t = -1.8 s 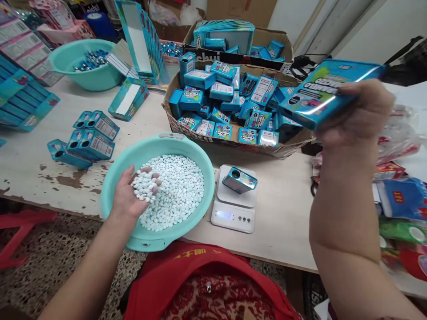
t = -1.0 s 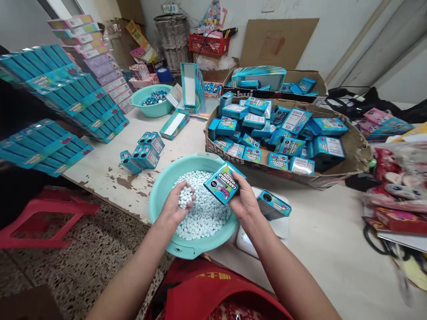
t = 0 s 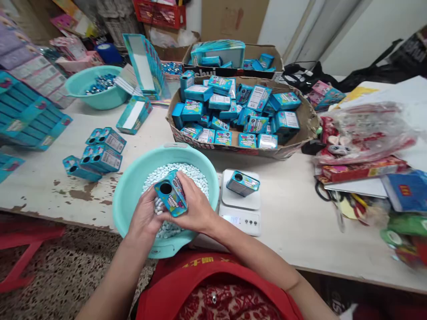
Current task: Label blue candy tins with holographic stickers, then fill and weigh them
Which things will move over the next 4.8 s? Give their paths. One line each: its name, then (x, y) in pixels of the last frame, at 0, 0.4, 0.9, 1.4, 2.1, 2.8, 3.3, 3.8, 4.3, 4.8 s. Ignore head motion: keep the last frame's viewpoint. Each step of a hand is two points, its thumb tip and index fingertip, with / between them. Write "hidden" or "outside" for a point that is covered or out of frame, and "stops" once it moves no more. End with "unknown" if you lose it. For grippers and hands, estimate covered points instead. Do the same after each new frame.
blue candy tin: (171, 194) (185, 193) (181, 198) (180, 194) (183, 189) (192, 176) (177, 203) (179, 198) (180, 195) (179, 194)
left hand: (168, 182)/(166, 183) (137, 172)/(142, 184) (149, 170)/(152, 175) (151, 170)/(158, 177) (149, 170)/(157, 175) (178, 222)/(182, 216) (147, 176)/(149, 177) (147, 167)/(153, 180) (153, 165)/(155, 172) (156, 170)/(157, 171)
right hand: (155, 222)/(172, 172) (182, 201)/(186, 189) (176, 207)/(177, 192) (176, 202)/(177, 190) (184, 195)/(183, 182) (190, 180)/(195, 169) (177, 210)/(175, 198) (175, 202)/(178, 191) stops

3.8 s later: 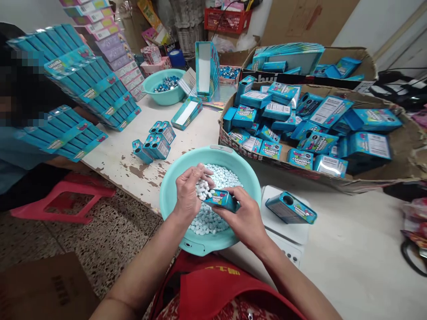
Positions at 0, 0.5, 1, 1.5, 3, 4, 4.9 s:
blue candy tin: (221, 200) (222, 198) (222, 197) (230, 194) (216, 202) (308, 253) (378, 279)
left hand: (203, 163)/(204, 176) (209, 163)/(208, 169) (211, 168)/(210, 169) (205, 171)/(206, 172) (193, 156)/(193, 168) (276, 149)/(266, 166) (331, 161)/(307, 172)
right hand: (216, 203)/(220, 193) (219, 203)/(223, 192) (220, 203)/(223, 192) (228, 202)/(235, 188) (214, 210)/(220, 200) (308, 262)/(320, 247) (386, 280)/(402, 281)

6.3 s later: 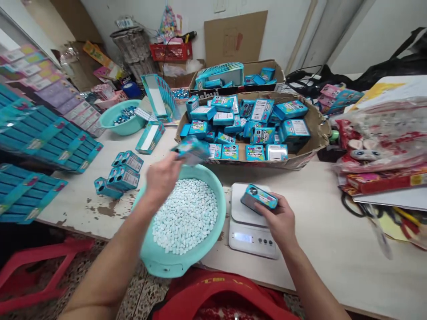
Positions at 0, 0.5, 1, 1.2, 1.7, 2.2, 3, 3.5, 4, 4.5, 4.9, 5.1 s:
blue candy tin: (193, 150) (145, 168) stops
blue candy tin: (259, 199) (258, 197) (258, 197) (258, 197) (258, 197) (258, 197) (224, 170) (128, 187) stops
blue candy tin: hidden hidden hidden hidden hidden hidden hidden (247, 124) (239, 127) (207, 188) (199, 193) (198, 204)
left hand: (184, 161)/(181, 162) (145, 173)/(138, 176) (200, 182)/(196, 181) (239, 191)/(238, 193) (249, 186)/(254, 189) (253, 173)/(249, 171) (212, 180)/(208, 182) (126, 190)/(125, 199) (163, 191)/(166, 190) (214, 218)/(217, 205) (182, 233)/(185, 227) (180, 213)/(178, 211)
right hand: (257, 203)/(266, 195) (306, 215)/(308, 211) (299, 216)/(303, 212) (296, 215)/(299, 212) (300, 217)/(302, 214) (301, 218)/(304, 214) (293, 194)/(297, 190) (240, 125)/(248, 123) (240, 121)/(245, 126) (202, 196)/(207, 185) (193, 198)/(199, 185) (194, 210)/(197, 196)

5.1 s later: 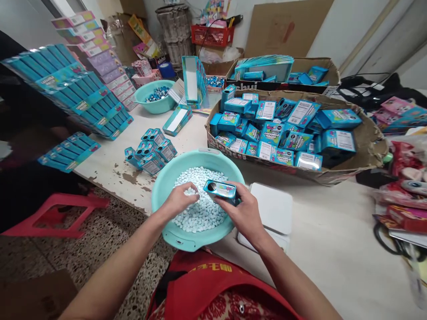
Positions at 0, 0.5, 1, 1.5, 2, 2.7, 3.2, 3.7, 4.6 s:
blue candy tin: (222, 191) (210, 200) (207, 198) (207, 198) (215, 193) (213, 193) (209, 199) (208, 197) (204, 194)
left hand: (199, 196)/(197, 194) (190, 170)/(187, 173) (191, 168)/(189, 171) (193, 168)/(192, 169) (194, 184)/(194, 184) (198, 198)/(196, 193) (190, 171)/(185, 172) (198, 170)/(193, 170) (184, 155)/(187, 165)
right hand: (217, 196)/(222, 184) (206, 204)/(207, 194) (203, 203)/(204, 194) (203, 202)/(205, 192) (211, 199)/(215, 187) (213, 198)/(216, 189) (204, 205)/(206, 195) (206, 205)/(208, 193) (201, 202)/(209, 189)

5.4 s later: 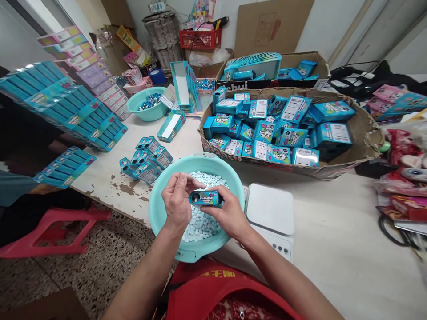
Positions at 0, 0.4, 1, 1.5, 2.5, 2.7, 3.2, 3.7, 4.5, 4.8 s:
blue candy tin: (206, 198) (272, 197) (276, 199) stops
blue candy tin: (333, 136) (333, 136) (333, 136) (325, 133) (317, 245) (225, 213) (209, 204) (207, 202) (212, 197) (218, 195)
left hand: (186, 172)/(194, 179) (198, 175)/(196, 179) (228, 198)/(230, 189) (216, 226)/(216, 222) (194, 186)/(197, 192) (185, 173)/(186, 184) (190, 170)/(189, 175) (193, 173)/(198, 181) (216, 232)/(212, 214) (203, 216)/(205, 210)
right hand: (202, 206)/(205, 194) (266, 201)/(276, 190) (344, 185)/(356, 178) (306, 133)/(321, 134) (314, 263)/(319, 234) (221, 222)/(229, 203) (202, 210)/(207, 197) (203, 208)/(208, 196) (211, 202)/(217, 191) (215, 201)/(222, 189)

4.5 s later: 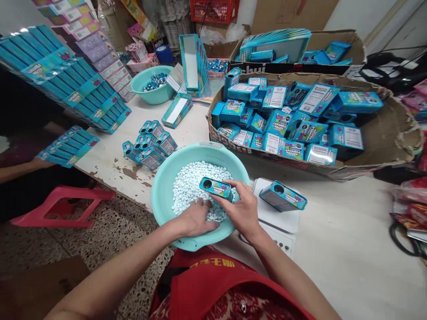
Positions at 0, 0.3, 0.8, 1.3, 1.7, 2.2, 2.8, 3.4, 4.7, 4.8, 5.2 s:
blue candy tin: (283, 196) (283, 196) (283, 196) (283, 196) (283, 196) (283, 196) (283, 196) (283, 196) (283, 196) (283, 196) (252, 143)
blue candy tin: (216, 188) (223, 188) (211, 195) (210, 194) (212, 191) (224, 183) (209, 195) (211, 192) (247, 208) (288, 225) (303, 203)
left hand: (218, 223)/(213, 206) (206, 206)/(207, 201) (191, 165)/(188, 163) (197, 164)/(193, 167) (196, 165)/(202, 178) (221, 223)/(224, 211) (185, 172)/(184, 173) (193, 157)/(196, 168) (223, 163)/(224, 158) (258, 177)/(264, 169) (244, 153)/(236, 156)
right hand: (215, 194)/(222, 184) (220, 193)/(227, 182) (205, 201)/(212, 189) (207, 200)/(214, 188) (209, 198)/(216, 186) (223, 188)/(230, 176) (207, 200)/(210, 189) (206, 198)/(211, 187) (248, 218)/(253, 197) (290, 238)/(291, 213) (300, 210)/(315, 203)

